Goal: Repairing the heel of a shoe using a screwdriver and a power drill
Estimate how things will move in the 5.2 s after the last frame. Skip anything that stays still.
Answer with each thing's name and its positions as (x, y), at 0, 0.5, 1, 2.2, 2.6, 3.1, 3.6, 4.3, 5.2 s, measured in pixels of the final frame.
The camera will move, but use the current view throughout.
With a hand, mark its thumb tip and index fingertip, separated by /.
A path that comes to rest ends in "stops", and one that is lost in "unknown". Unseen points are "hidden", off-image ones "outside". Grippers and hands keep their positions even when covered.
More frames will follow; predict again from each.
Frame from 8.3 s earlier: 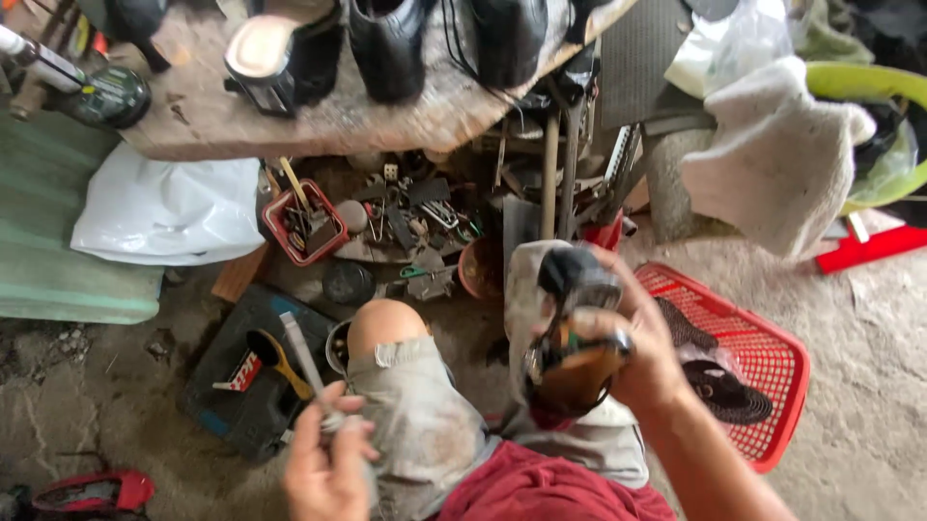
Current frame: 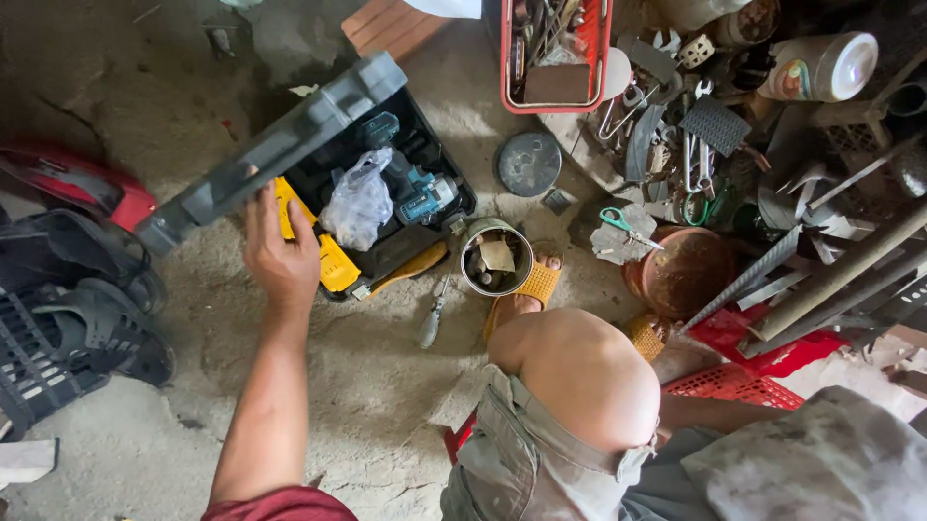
black plastic tool case: (319, 181) (319, 178) (317, 182) (307, 180) (291, 177) (300, 173) (314, 176) (310, 167) (310, 167)
teal cordless drill: (410, 174) (410, 174) (410, 174) (410, 174) (410, 174) (402, 163) (400, 199) (454, 210) (416, 95)
left hand: (288, 192)/(269, 172) (316, 223)/(307, 200) (339, 231)/(326, 207) (343, 191)/(322, 160) (429, 198)/(404, 169) (425, 168)/(381, 172) (391, 181)/(368, 191) (477, 220)/(459, 210) (390, 228)/(402, 219)

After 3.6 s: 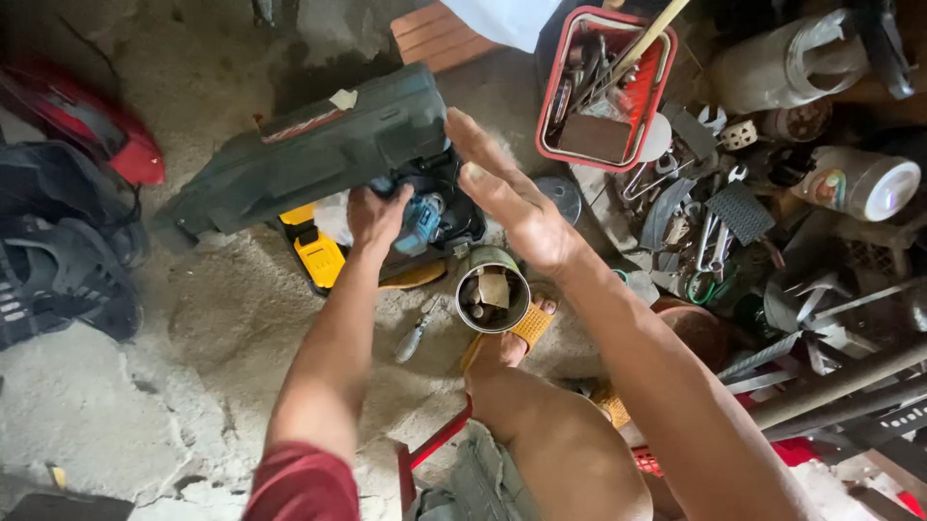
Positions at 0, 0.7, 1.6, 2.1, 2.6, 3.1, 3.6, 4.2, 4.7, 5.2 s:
teal cordless drill: (408, 210) (461, 248) (458, 150) (535, 210) (629, 274) (692, 400) outside outside outside outside
left hand: (403, 188)/(378, 192) (481, 259)/(465, 242) (391, 237)/(405, 231) (422, 236)/(428, 242) (428, 227)/(432, 231) (401, 274)/(414, 277) outside outside outside outside
right hand: (468, 173)/(452, 117) (425, 236)/(436, 161) (451, 153)/(524, 117) (535, 222)/(616, 188) (636, 283)/(725, 272) (742, 425)/(838, 427) outside outside outside outside

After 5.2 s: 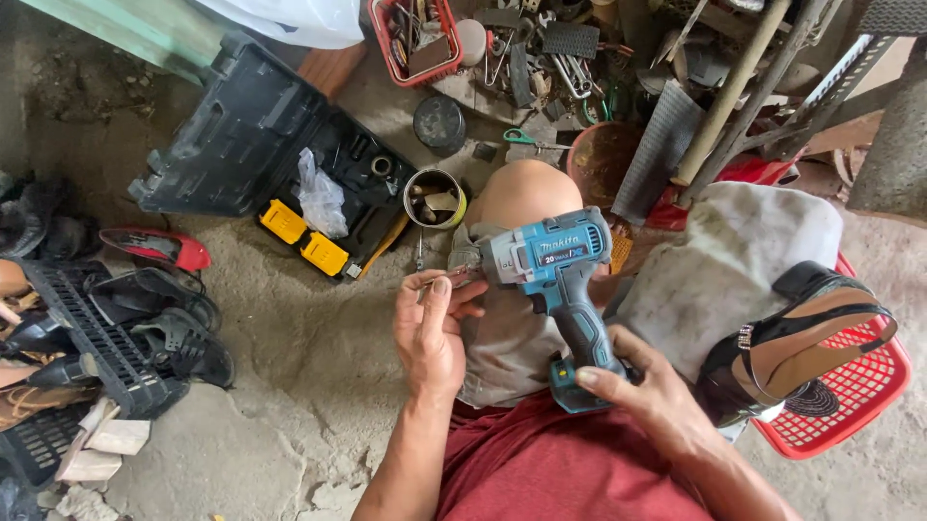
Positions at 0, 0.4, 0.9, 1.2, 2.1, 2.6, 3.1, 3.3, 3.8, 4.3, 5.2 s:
teal cordless drill: (562, 289) (564, 292) (579, 294) (587, 312) (581, 256) (628, 283) (549, 268) (529, 269) (463, 315) (432, 435) outside
thin metal driver bit: (442, 278) (463, 276) (472, 285) (480, 314) (508, 305) (534, 297) (457, 281) (435, 292) (426, 272) (408, 234) (604, 497)
yellow drill battery: (324, 255) (324, 255) (324, 255) (327, 263) (452, 308) (680, 391) (693, 383) (617, 366) (574, 425) (666, 339) (617, 346)
left hand: (442, 282)/(442, 276) (452, 281)/(463, 268) (369, 270)/(367, 269) (344, 256)/(320, 274) unknown
right hand: (583, 373)/(577, 345) (564, 325)/(568, 282) (570, 317)/(573, 308) (575, 333)/(586, 303) (673, 335)/(611, 302) (740, 416)/(702, 330) (755, 370)/(692, 326) (656, 326)/(608, 328) (619, 394)/(569, 347) (731, 300)/(692, 302) (656, 324)/(619, 301)

